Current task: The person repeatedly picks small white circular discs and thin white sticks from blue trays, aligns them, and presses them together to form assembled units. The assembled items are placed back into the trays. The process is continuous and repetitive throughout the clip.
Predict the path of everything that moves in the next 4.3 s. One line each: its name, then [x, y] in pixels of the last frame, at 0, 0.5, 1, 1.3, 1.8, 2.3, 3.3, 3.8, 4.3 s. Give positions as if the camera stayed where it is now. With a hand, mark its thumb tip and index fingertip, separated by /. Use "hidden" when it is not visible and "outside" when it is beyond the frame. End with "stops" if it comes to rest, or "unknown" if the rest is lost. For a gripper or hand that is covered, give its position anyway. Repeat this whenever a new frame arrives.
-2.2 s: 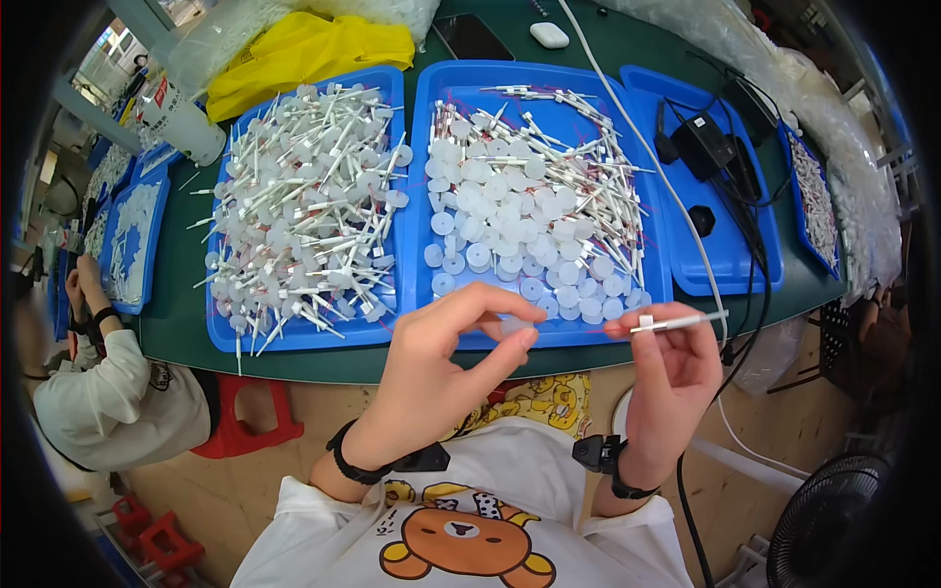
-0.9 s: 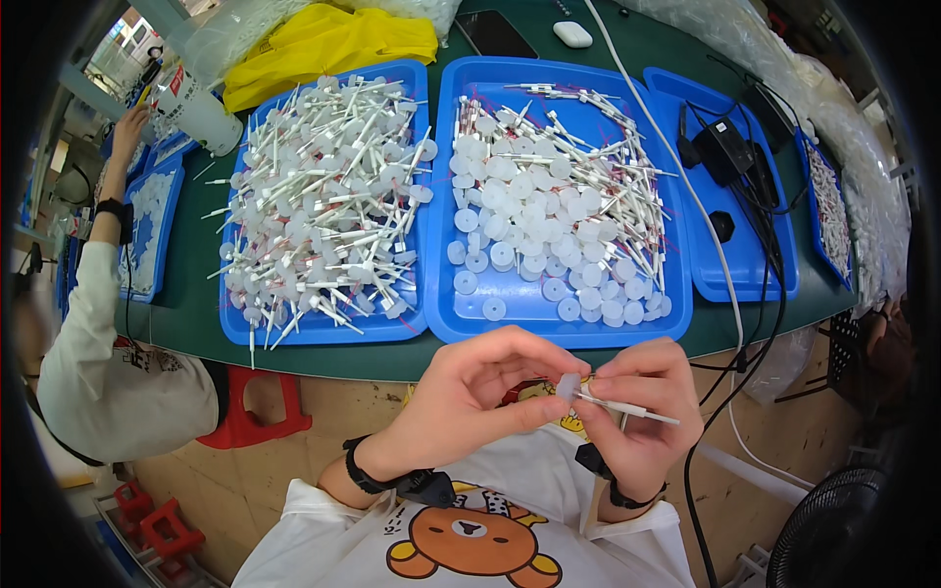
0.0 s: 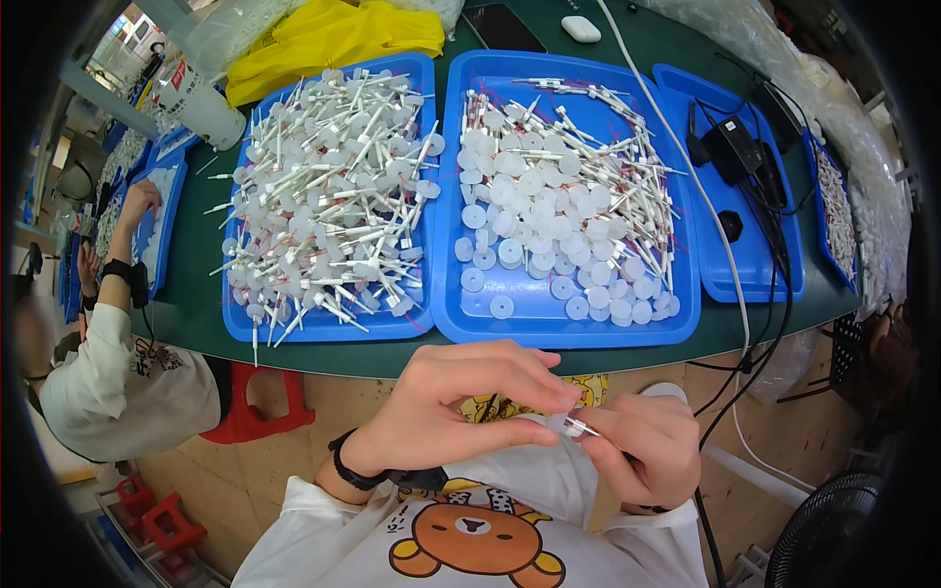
white circular disc: [557, 423] [549, 432] [546, 409] [520, 397] hidden hidden hidden hidden hidden
thin white stick with red wires: [585, 428] [596, 433] [585, 415] [566, 402] [515, 395] hidden hidden hidden hidden
left hand: [546, 442]/[562, 408] [538, 447]/[549, 425] [538, 422]/[548, 391] [515, 411]/[522, 382] unknown
right hand: [570, 442]/[578, 419] [577, 425]/[556, 449] [579, 403]/[550, 419] [596, 412]/[590, 411] [536, 404]/[537, 402] [498, 380]/[493, 353] [661, 270]/[666, 271] [637, 269]/[646, 266] [651, 272]/[654, 235]

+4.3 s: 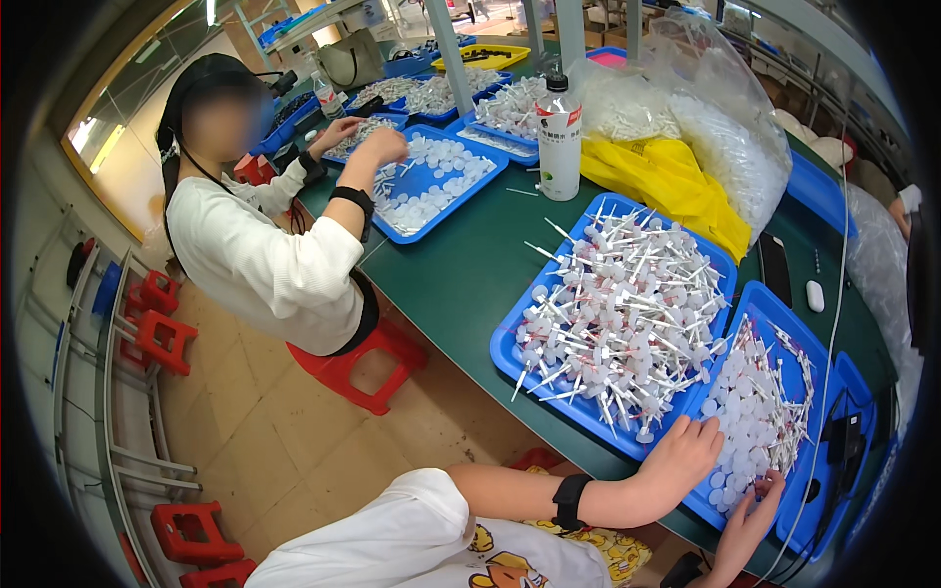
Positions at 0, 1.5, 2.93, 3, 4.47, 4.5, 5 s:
white circular disc: hidden [781, 377] hidden hidden hidden hidden [701, 451]
thin white stick with red wires: hidden hidden [784, 495] [787, 493] [752, 534] [753, 534] [751, 526]
left hand: [693, 454]/[700, 442] [775, 361]/[778, 364] [751, 394]/[749, 399] [750, 398]/[750, 404] [692, 476]/[711, 476] [691, 470]/[713, 462] [700, 459]/[714, 433]
right hand: [751, 495]/[769, 472] [774, 490]/[772, 486] [766, 504]/[783, 486] [765, 503]/[782, 485] [735, 520]/[754, 521] [735, 519]/[753, 522] [727, 511]/[752, 511]

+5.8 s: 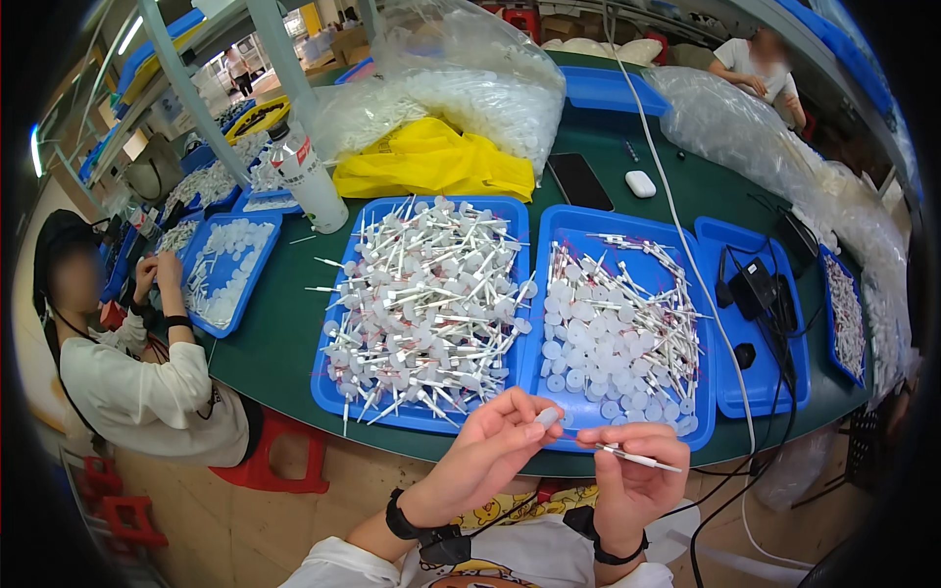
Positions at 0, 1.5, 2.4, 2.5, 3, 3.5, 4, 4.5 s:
white circular disc: [548, 419] [586, 449] [534, 483] hidden hidden hidden [491, 448] hidden
thin white stick with red wires: [640, 460] [620, 472] hidden hidden hidden hidden [524, 453] hidden
left hand: [531, 427]/[539, 412] [574, 467]/[588, 434] [533, 498]/[534, 478] [510, 502]/[507, 484] [417, 497]/[422, 489] [443, 495]/[446, 486] [486, 459]/[481, 434] [404, 298]/[368, 265]
right hand: [589, 451]/[626, 441] [588, 461]/[612, 454] [565, 482]/[565, 476] [550, 484]/[548, 479] [483, 486]/[483, 487] [490, 486]/[486, 486] [564, 490]/[565, 459] [600, 504]/[597, 489]

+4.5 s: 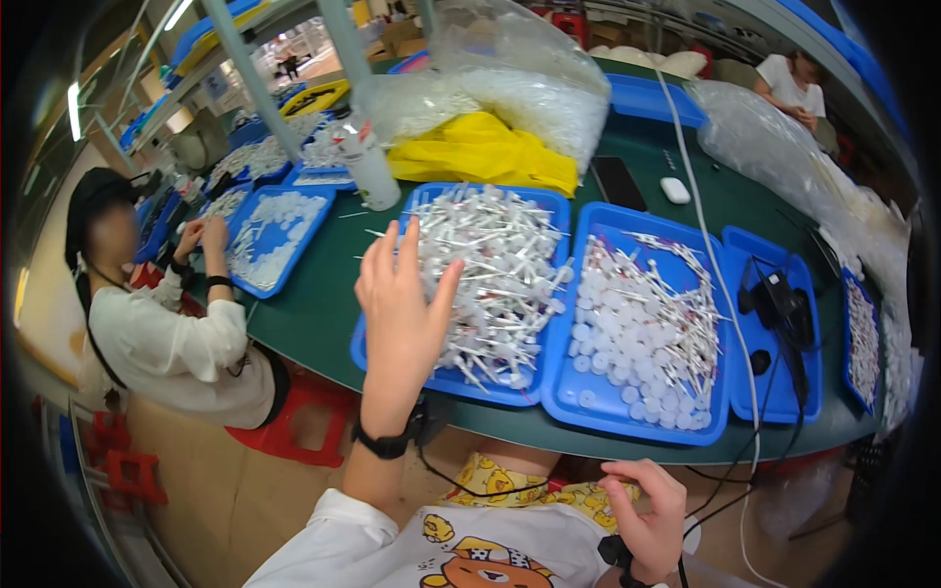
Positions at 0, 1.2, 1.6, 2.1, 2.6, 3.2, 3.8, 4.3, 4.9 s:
white circular disc: hidden hidden [594, 396] [604, 387] [621, 416] [621, 423] [618, 427] [613, 442] [608, 482]
thin white stick with red wires: hidden hidden [700, 375] [712, 390] [712, 438] [702, 433] [684, 447] [649, 462] [619, 495]
left hand: [457, 268]/[427, 235] [595, 397]/[598, 389] [599, 411]/[602, 390] [600, 397]/[610, 372] [607, 418]/[626, 394] [605, 431]/[624, 404] [605, 446]/[617, 406] [606, 471]/[614, 425] [590, 506]/[613, 461]
right hand: [613, 483]/[612, 468] [668, 386]/[673, 379] [697, 383]/[701, 378] [680, 406]/[692, 387] [658, 428]/[688, 414] [649, 428]/[681, 414] [629, 436]/[661, 421] [617, 454]/[634, 441] [594, 502]/[630, 479]

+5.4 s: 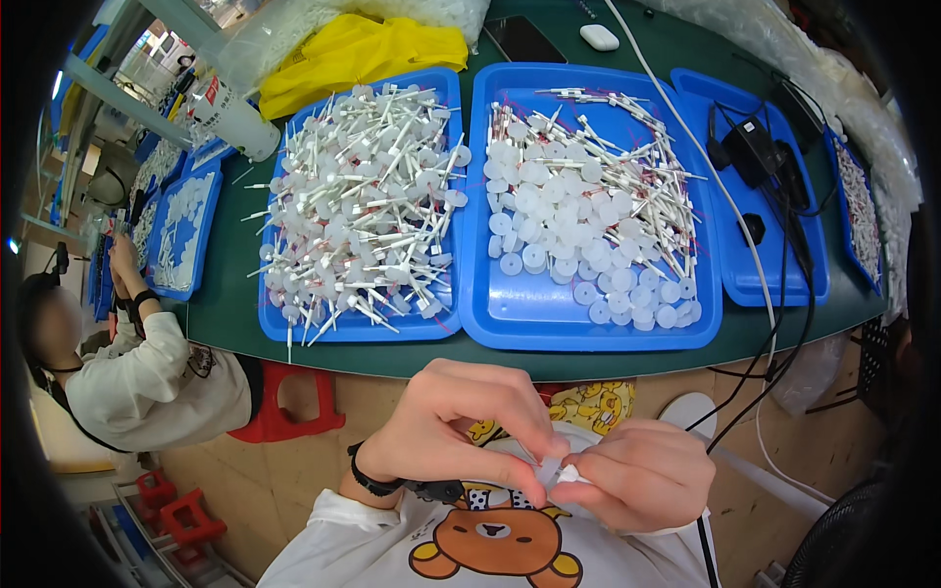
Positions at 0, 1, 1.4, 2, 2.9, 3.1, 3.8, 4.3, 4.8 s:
white circular disc: hidden hidden hidden hidden [593, 314] [592, 322] [606, 345] [635, 357] [617, 371]
thin white stick with red wires: hidden hidden hidden hidden [726, 258] [741, 325] [712, 402] [692, 374] [647, 368]
left hand: [535, 493]/[551, 446] [317, 220]/[285, 185] [535, 330]/[542, 301] [584, 304]/[587, 284] [581, 335]/[592, 287] [580, 341]/[596, 295] [581, 357]/[613, 318] [610, 372]/[635, 330] [599, 394]/[617, 346]
right hand: [537, 494]/[569, 465] [594, 390]/[597, 360] [653, 346]/[658, 340] [662, 265]/[667, 238] [706, 280]/[711, 260] [706, 318]/[703, 290] [647, 375]/[659, 366] [641, 363]/[663, 351] [628, 378]/[643, 363]

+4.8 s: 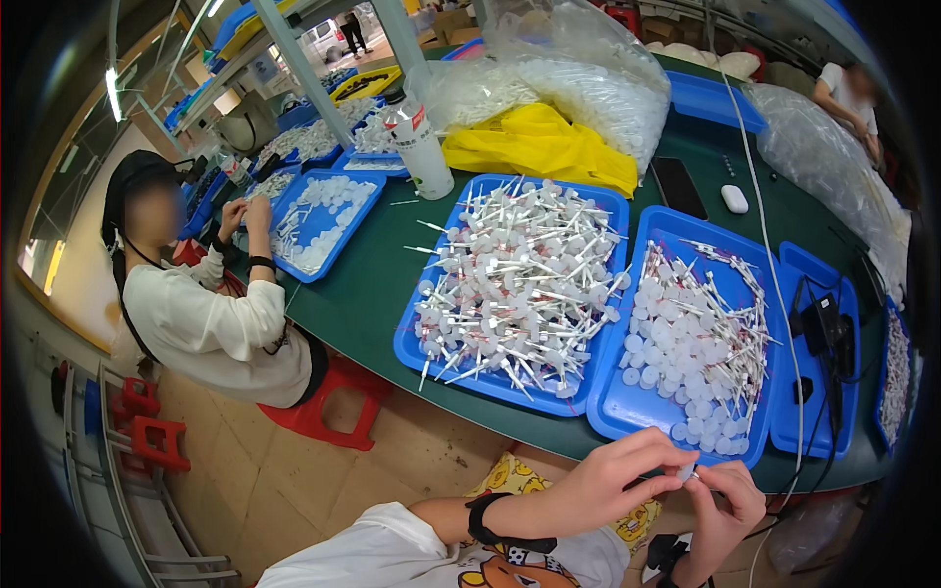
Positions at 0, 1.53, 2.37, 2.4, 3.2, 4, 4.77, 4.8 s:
white circular disc: [687, 470] [640, 449] hidden hidden hidden hidden hidden hidden
thin white stick with red wires: [700, 478] [667, 457] hidden hidden hidden hidden hidden hidden
white circular disc: hidden hidden hidden hidden [679, 411] [670, 416] [670, 434] [670, 433]
thin white stick with red wires: hidden hidden hidden hidden [742, 414] [714, 455] [699, 464] [696, 465]
left hand: [669, 485]/[692, 452] [628, 459]/[639, 429] [673, 437]/[672, 419] [677, 437]/[675, 420] [678, 421]/[682, 405] [663, 446]/[672, 390] [656, 442]/[677, 417] [656, 441]/[675, 415]
right hand: [684, 483]/[700, 473] [667, 487]/[688, 460] [728, 426]/[739, 407] [722, 425]/[734, 404] [737, 433]/[744, 410] [704, 459]/[719, 438] [688, 466]/[708, 450] [685, 467]/[704, 451]

